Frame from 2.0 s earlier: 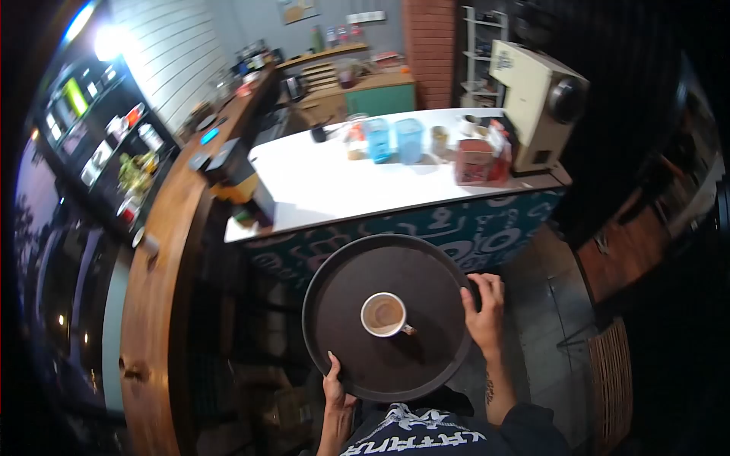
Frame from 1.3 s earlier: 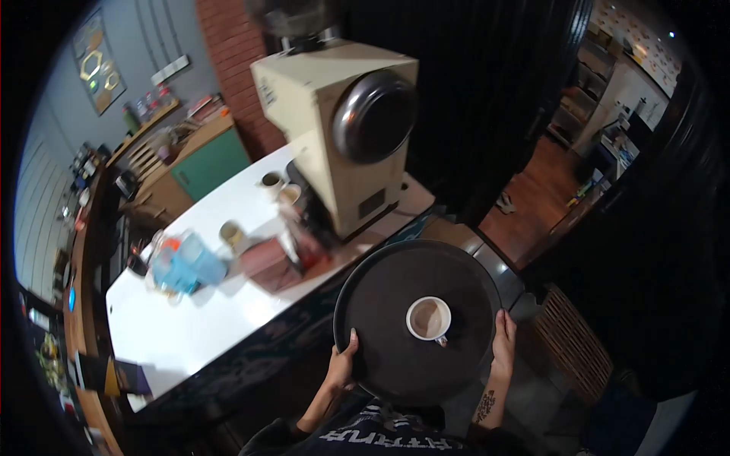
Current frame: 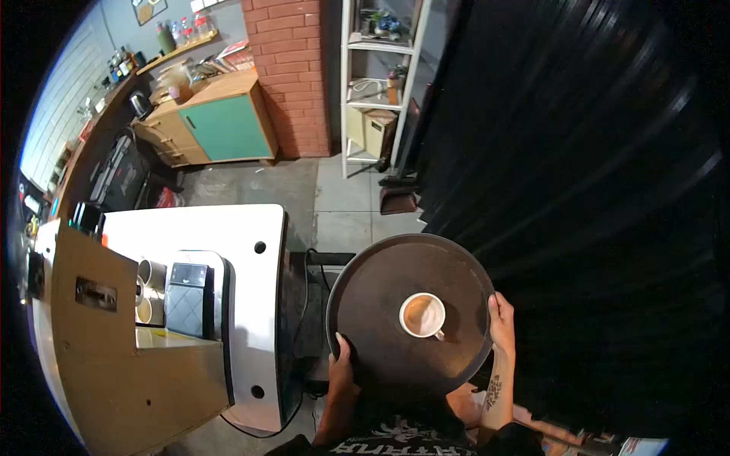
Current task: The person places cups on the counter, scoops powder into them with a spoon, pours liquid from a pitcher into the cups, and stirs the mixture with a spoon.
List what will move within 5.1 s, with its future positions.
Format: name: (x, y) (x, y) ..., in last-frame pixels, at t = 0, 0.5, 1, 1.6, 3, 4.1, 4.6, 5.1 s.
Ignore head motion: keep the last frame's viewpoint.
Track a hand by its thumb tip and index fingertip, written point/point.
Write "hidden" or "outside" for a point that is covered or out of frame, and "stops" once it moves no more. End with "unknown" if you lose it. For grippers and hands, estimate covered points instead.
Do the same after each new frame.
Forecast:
round dark serving tray: (411, 316) (372, 219) (324, 126) (251, 113) (226, 96) (226, 99) (223, 92) (222, 85)
white cup with pinkish-brown residue: (422, 315) (378, 201) (325, 104) (245, 95) (223, 84) (219, 79) (218, 75) (203, 61)
left hand: (335, 334)/(344, 343) (313, 234)/(323, 244) (279, 128)/(287, 139) (207, 116)/(216, 119) (201, 87)/(199, 90) (197, 105)/(195, 99) (197, 97)/(196, 90) (199, 56)/(210, 59)
right hand: (491, 294)/(484, 297) (432, 171)/(428, 179) (366, 81)/(366, 89) (284, 77)/(284, 84) (244, 89)/(251, 86) (218, 81)/(216, 87) (217, 78)/(215, 82) (204, 62)/(204, 65)

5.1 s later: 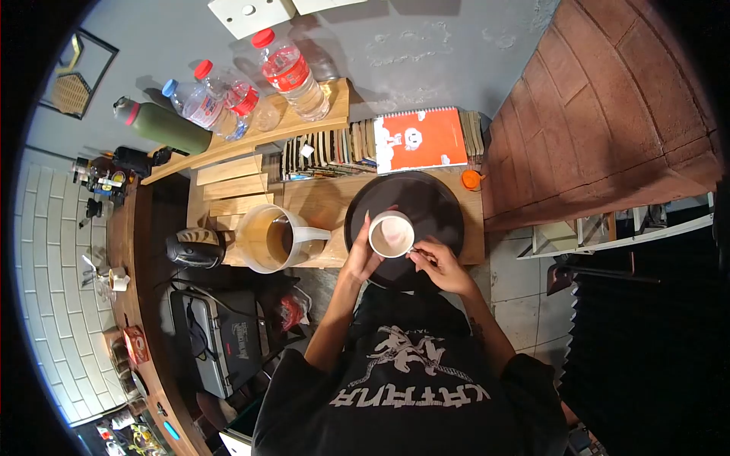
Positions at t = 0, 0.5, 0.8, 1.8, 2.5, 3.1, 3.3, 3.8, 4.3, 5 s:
white cup with pinkish-brown residue: (391, 234) (399, 237) (399, 246) (414, 305) (452, 351) (522, 444) outside outside outside outside
left hand: (365, 212)/(394, 209) (374, 212)/(409, 208) (378, 232)/(406, 222) (373, 284)/(394, 279) (422, 328)/(439, 318) (526, 429)/(532, 426) (523, 454)/(527, 451) outside outside outside
right hand: (413, 256)/(408, 256) (419, 265)/(422, 253) (420, 270)/(419, 255) (430, 335)/(431, 329) (458, 385)/(463, 375) outside/(501, 455) outside outside outside outside

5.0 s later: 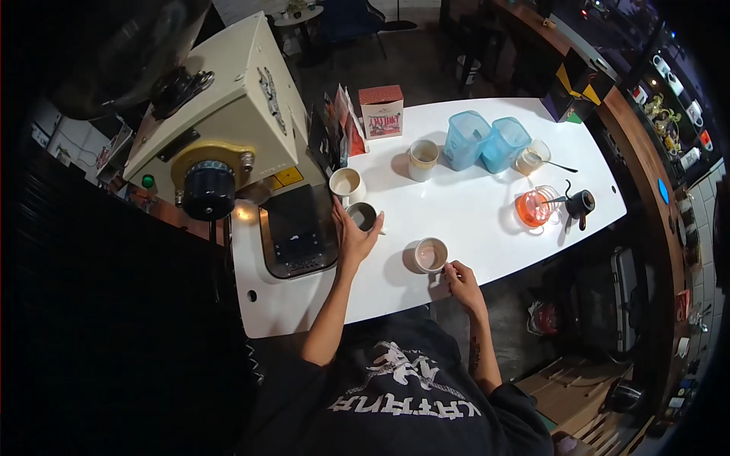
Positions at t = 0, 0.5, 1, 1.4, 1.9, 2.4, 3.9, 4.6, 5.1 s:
cream mug with beige interior: (346, 185) (348, 183) (357, 179) (366, 175) (378, 173) (380, 173) stops
white mug with grey interior: (362, 218) (362, 218) (362, 218) (362, 218) (362, 218) (362, 218) (356, 212) (359, 207) (362, 203)
left hand: (383, 217)/(334, 198) (376, 202)/(328, 189) (374, 196)/(342, 176) (377, 188)/(351, 170) (389, 182)/(367, 158) (394, 182)/(371, 155) (371, 229)/(349, 184) (366, 225)/(365, 175) (369, 219)/(374, 180)

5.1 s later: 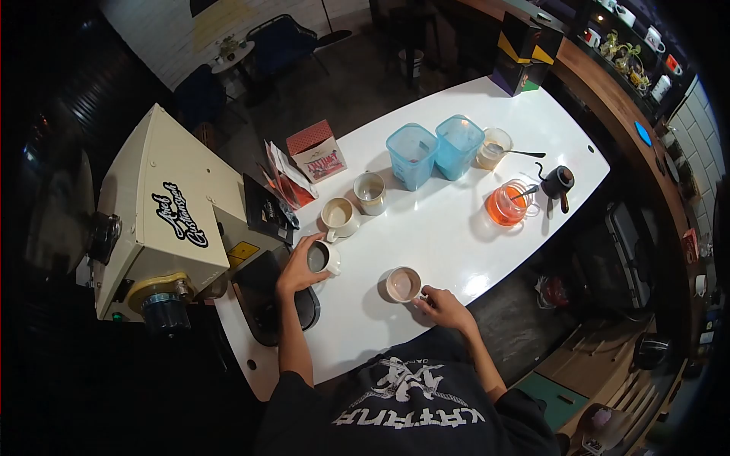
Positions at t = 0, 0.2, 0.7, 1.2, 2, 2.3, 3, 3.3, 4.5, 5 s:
white cup with pinkish-brown residue: (403, 285) (402, 285) (385, 282) (355, 282) (326, 282) (326, 282) (324, 278) stops
white mug with grey interior: (321, 258) (316, 257) (309, 254) (304, 248) stops
cream mug with olive-gold handle: (370, 193) (370, 193) (370, 193) (370, 193) (370, 193) (370, 193) (369, 190) (385, 206) (415, 251) (421, 247)
left hand: (330, 275)/(325, 233) (326, 273)/(318, 236) (314, 272)/(304, 235) (302, 271)/(288, 246) (304, 275)/(273, 260) (347, 282)/(295, 267) (344, 275)/(301, 262) (344, 275)/(301, 261) (432, 268)/(395, 237) (441, 261)/(415, 238)
right hand: (413, 301)/(421, 300) (411, 302)/(420, 302) (394, 301)/(405, 301) (363, 300)/(377, 308) (345, 295)/(350, 291) (381, 228)/(391, 195) (370, 214)/(374, 185) (384, 229)/(389, 198) (433, 270)/(430, 233) (478, 274)/(487, 245)

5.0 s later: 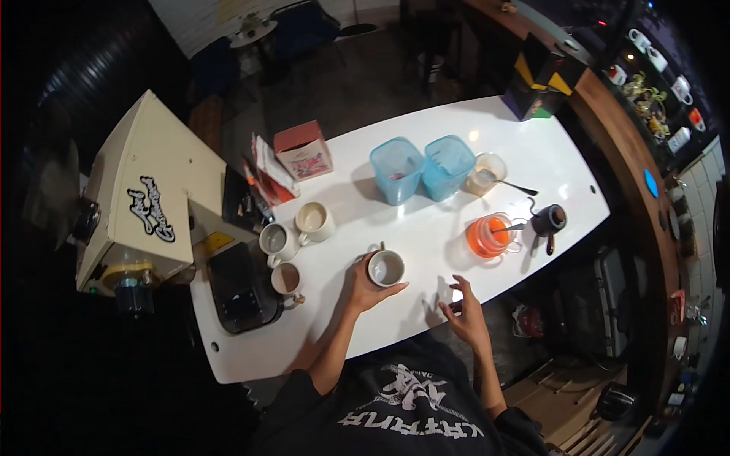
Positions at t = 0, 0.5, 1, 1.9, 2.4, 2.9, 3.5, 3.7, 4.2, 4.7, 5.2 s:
cream mug with olive-gold handle: (386, 268) (397, 265) (413, 260) (428, 246) (434, 235) stops
left hand: (405, 285)/(384, 256) (415, 277)/(397, 247) (429, 268)/(412, 244) (439, 255)/(429, 232) (446, 248)/(436, 223) stops
right hand: (441, 304)/(456, 276) (507, 290)/(519, 278) (516, 246)/(523, 242) (511, 231)/(510, 246) (515, 228)/(525, 227) (514, 181)/(511, 180) (521, 178)/(515, 180) (523, 180)/(516, 182) (531, 185)/(524, 185) (535, 183)/(527, 183) (523, 178)/(516, 180)

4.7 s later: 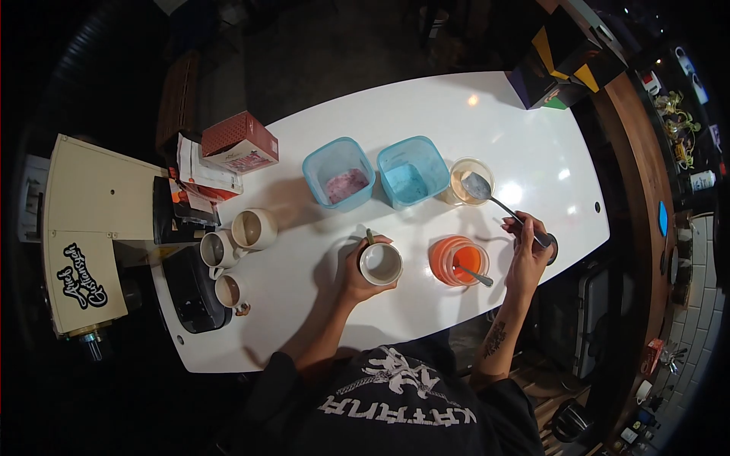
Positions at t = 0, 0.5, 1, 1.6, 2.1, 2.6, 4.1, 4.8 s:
long dark-handled metal spoon: (505, 209) (495, 204) (493, 202) (509, 219) (453, 272) (439, 285) (496, 220) (496, 220)
black gooseneck kettle: (547, 249) (547, 249) (547, 249) (547, 249) (547, 249) (547, 249) (534, 249) (517, 300)
left hand: (400, 277)/(387, 244) (397, 280)/(387, 242) (397, 282)/(386, 243) (398, 276)/(387, 247) (397, 285)/(384, 249) (397, 281)/(383, 247) (398, 275)/(383, 250) (400, 288)/(386, 260)
right hand: (528, 220)/(518, 214) (512, 212)/(503, 208) (515, 211)/(506, 209) (537, 234)/(528, 225) (498, 275)/(482, 269) (464, 299)/(454, 293) (528, 270)/(556, 246) (528, 335)/(549, 295)

